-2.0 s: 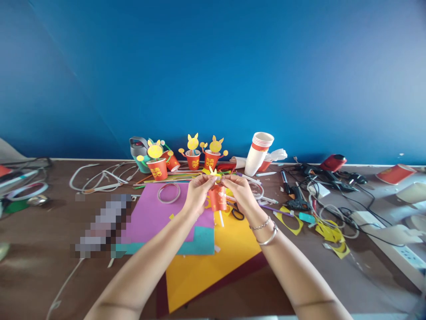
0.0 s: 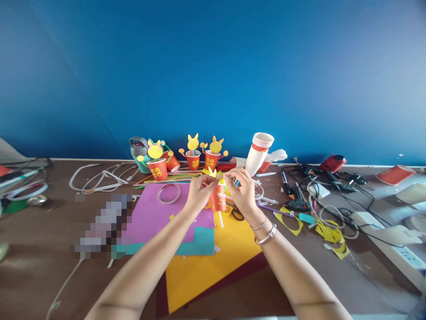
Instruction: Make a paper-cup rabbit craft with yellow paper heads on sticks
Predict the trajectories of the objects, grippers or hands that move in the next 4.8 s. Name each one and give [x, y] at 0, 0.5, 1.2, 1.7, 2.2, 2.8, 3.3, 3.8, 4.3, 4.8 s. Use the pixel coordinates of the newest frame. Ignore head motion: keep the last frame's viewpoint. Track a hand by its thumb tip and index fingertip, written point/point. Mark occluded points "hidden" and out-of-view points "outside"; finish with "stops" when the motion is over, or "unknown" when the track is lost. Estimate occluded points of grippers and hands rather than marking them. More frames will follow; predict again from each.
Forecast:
left hand: [218, 181]/[218, 185] [217, 183]/[219, 186] [217, 184]/[219, 186] [217, 184]/[219, 186] [218, 184]/[219, 187] [220, 182]/[216, 184] [218, 188]/[218, 192] [222, 182]/[218, 186] [220, 185]/[205, 179] [225, 193]/[212, 183]
right hand: [226, 175]/[223, 177] [220, 178]/[216, 182] [222, 181]/[218, 184] [223, 182]/[219, 184] [224, 182]/[220, 184] [235, 176]/[235, 174] [223, 184]/[224, 185] [225, 180]/[223, 180] [229, 174]/[231, 175] [224, 176]/[224, 179]

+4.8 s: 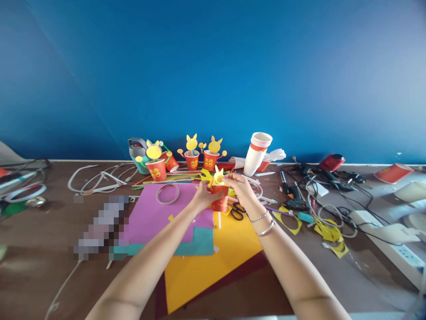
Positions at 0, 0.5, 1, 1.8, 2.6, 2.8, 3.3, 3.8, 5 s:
red paper cup with yellow rabbit on straws: [220, 196] [225, 193] [225, 193] [226, 193] [217, 187] [212, 182] [213, 186] [213, 186] [208, 175]
left hand: [224, 193]/[211, 183] [230, 195]/[216, 177] [230, 194]/[220, 179] [231, 193]/[222, 180] [206, 170]/[205, 175] [201, 169]/[201, 172] [201, 170]/[199, 173] [202, 170]/[202, 173] [209, 171]/[208, 167]
right hand: [222, 176]/[223, 179] [224, 174]/[223, 177] [222, 175]/[223, 177] [223, 176]/[223, 179] [226, 176]/[239, 160] [209, 191]/[215, 174] [209, 191]/[212, 179] [210, 192]/[211, 179] [210, 198]/[212, 200]

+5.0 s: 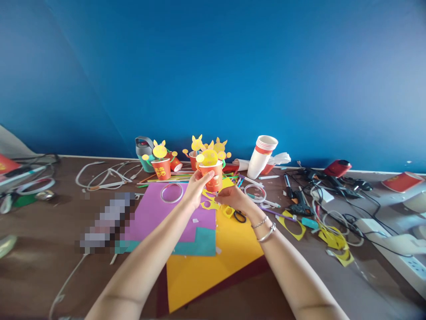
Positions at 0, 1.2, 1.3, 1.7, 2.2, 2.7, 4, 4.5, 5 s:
red paper cup with yellow rabbit on straws: [212, 176] [214, 176] [214, 176] [213, 176] [214, 177] [214, 176] [208, 171] [205, 169] [208, 174]
black-handled scissors: [238, 214] [238, 214] [238, 214] [238, 214] [238, 214] [238, 214] [238, 214] [235, 207] [235, 201]
left hand: [215, 171]/[213, 168] [215, 172]/[214, 168] [216, 173]/[215, 168] [215, 172]/[214, 168] [216, 173]/[214, 168] [216, 173]/[216, 169] [209, 167]/[209, 164] [205, 165]/[206, 162] [209, 169]/[210, 168]
right hand: [214, 199]/[216, 201] [214, 202]/[217, 204] [214, 200]/[217, 203] [213, 201]/[215, 204] [214, 200]/[217, 203] [213, 201]/[216, 204] [233, 198]/[234, 197] [242, 213]/[234, 205] [239, 216]/[237, 206]

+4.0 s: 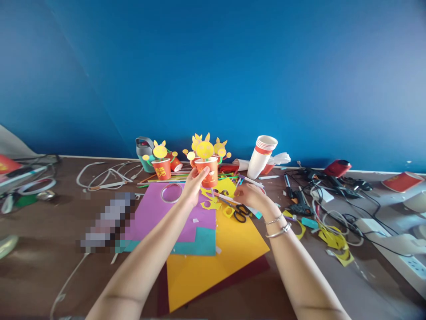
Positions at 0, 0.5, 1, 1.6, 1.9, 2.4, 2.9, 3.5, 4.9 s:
red paper cup with yellow rabbit on straws: [208, 171] [205, 169] [208, 174] [217, 182] [217, 182] [217, 182] [217, 182] [215, 178] hidden
black-handled scissors: [238, 210] [235, 207] [235, 201] [229, 201] stops
left hand: [209, 167]/[208, 164] [205, 165]/[206, 163] [209, 169]/[210, 168] [218, 176]/[220, 178] [218, 176]/[220, 178] [218, 176]/[219, 177] [217, 176]/[220, 177] [216, 174]/[217, 174] unknown
right hand: [233, 198]/[234, 197] [241, 213]/[233, 205] [238, 216]/[237, 206] [226, 217]/[226, 208] [226, 216]/[228, 209] [226, 216]/[227, 208] [226, 216]/[229, 210] [226, 217]/[229, 212] [228, 209]/[231, 204]

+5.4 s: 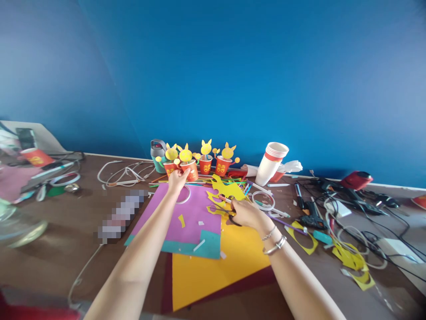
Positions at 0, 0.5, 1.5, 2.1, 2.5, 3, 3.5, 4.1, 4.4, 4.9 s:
red paper cup with gold print: [276, 152] [276, 152] [276, 152] [276, 152] [274, 153] [276, 149] [236, 166] [209, 183] [209, 182] [204, 182]
left hand: [190, 169]/[183, 177] [191, 176]/[181, 171] [217, 190]/[219, 186] [211, 189]/[214, 186] [210, 188]/[213, 187] [209, 188]/[212, 186] [219, 194]/[210, 177] [216, 189]/[208, 180] [213, 186]/[209, 179] [207, 183]/[202, 176]
right hand: [228, 222]/[231, 208] [234, 224]/[229, 209] [234, 217]/[230, 211] [236, 202]/[236, 204] [282, 154]/[274, 152] [283, 149]/[278, 151] [253, 162]/[250, 165] [232, 203]/[229, 203] [224, 216]/[220, 208] [227, 210]/[226, 195]

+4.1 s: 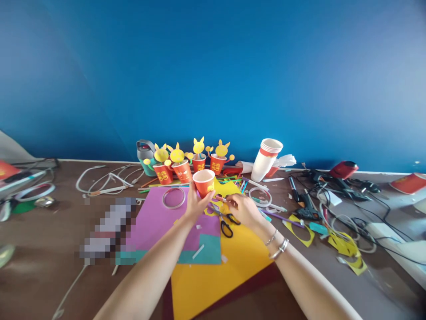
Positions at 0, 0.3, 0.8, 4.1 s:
black-handled scissors: [225, 220] [222, 217] [226, 214] [240, 215]
red paper cup with gold print: [204, 184] [204, 183] [199, 184] [213, 193]
left hand: [212, 190]/[203, 181] [209, 188]/[204, 181] [202, 185]/[197, 178] [218, 198]/[214, 189]
right hand: [230, 203]/[226, 203] [223, 217]/[217, 210] [225, 211]/[223, 195] [226, 202]/[220, 200]

